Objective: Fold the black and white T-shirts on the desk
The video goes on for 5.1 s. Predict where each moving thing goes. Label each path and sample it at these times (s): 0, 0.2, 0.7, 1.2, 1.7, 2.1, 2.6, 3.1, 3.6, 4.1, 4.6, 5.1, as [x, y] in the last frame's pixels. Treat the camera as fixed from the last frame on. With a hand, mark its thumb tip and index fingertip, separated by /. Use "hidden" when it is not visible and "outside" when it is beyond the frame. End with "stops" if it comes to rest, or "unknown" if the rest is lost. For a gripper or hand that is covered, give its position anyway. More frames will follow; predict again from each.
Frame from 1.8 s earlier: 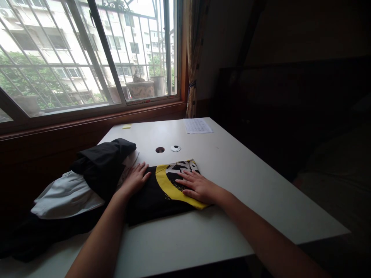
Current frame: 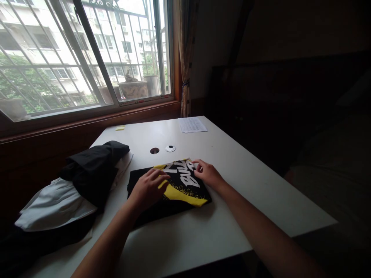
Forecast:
black T-shirt with yellow and white print: [167, 192] [168, 191] [168, 192] [165, 191] [164, 190] [161, 182] [177, 179] [186, 185] [174, 189] stops
left hand: [167, 183]/[171, 179] [190, 208]/[195, 192] [189, 204]/[198, 194] [185, 204]/[193, 193] [184, 197]/[188, 193] [170, 184]/[173, 179] [163, 176]/[165, 176] [155, 163]/[158, 163] [156, 173]/[147, 160] unknown
right hand: [196, 172]/[192, 164] [198, 169]/[194, 163] [198, 168]/[196, 164] [200, 168]/[194, 163] [199, 168]/[192, 162] [194, 171]/[191, 163] [198, 171]/[191, 164] [208, 158]/[198, 158] [191, 173]/[191, 156] [191, 175]/[189, 159] [188, 176]/[185, 170] [187, 178]/[183, 169]

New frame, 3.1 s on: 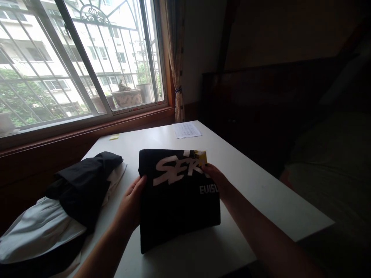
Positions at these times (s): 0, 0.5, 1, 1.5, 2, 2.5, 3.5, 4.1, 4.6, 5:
black T-shirt with yellow and white print: [177, 198] [167, 201] [167, 201] [167, 202] [167, 201] [166, 201] [194, 189] [218, 176] [229, 176] [236, 177]
left hand: [146, 175]/[151, 173] [149, 184]/[141, 170] unknown
right hand: [200, 166]/[191, 166] [185, 182]/[186, 163] [186, 183]/[183, 166] [183, 185]/[180, 178] [182, 186]/[178, 177] [180, 187]/[179, 173] [213, 173]/[206, 163] [188, 192]/[181, 190] [199, 179]/[192, 171] [209, 173]/[205, 161]

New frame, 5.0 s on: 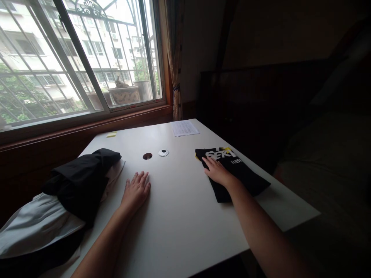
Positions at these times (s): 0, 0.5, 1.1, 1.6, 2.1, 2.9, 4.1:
black T-shirt with yellow and white print: [232, 173] [239, 170] stops
black Nike T-shirt: [82, 181] [82, 181] [82, 181] [82, 181] [82, 181] hidden [163, 194]
right hand: [206, 169]/[203, 158] [220, 167]/[215, 154] [205, 167]/[204, 159] [211, 165]/[205, 159] [210, 164]/[205, 157] [215, 158]/[210, 156] [215, 158]/[211, 157]

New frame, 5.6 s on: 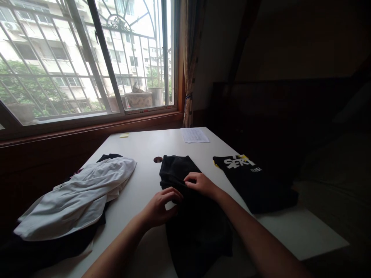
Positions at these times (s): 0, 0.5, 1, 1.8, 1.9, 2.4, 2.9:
black Nike T-shirt: [191, 208] [194, 193] [168, 189] [170, 196] [169, 196] [172, 200] [174, 200]
left hand: [177, 207]/[182, 205] [155, 180]/[155, 192] unknown

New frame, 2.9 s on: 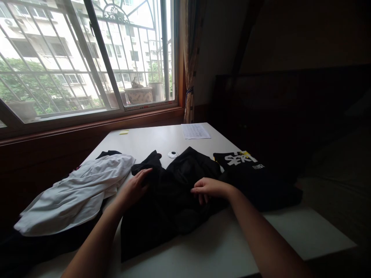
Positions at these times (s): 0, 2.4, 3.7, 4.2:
black Nike T-shirt: [171, 198] [181, 177] [180, 188] [182, 191]
right hand: [190, 192]/[197, 198] [216, 158]/[215, 160] [189, 176]/[188, 174] [194, 178]/[193, 177]

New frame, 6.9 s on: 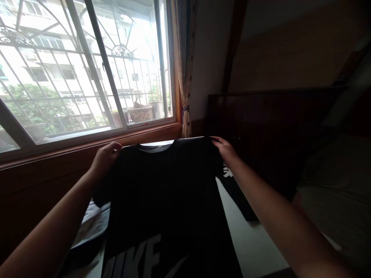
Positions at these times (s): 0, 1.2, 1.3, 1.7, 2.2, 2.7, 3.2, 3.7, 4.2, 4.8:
black Nike T-shirt: [165, 208] [176, 214] [175, 213] [174, 211] [168, 209] stops
right hand: [212, 140]/[209, 137] [194, 170]/[196, 166] [194, 170]/[196, 165] [189, 168]/[189, 163] [170, 168]/[171, 164] [171, 168]/[173, 163] [173, 167]/[174, 163] [184, 167]/[185, 162] [208, 166]/[209, 163] [217, 163]/[217, 159]

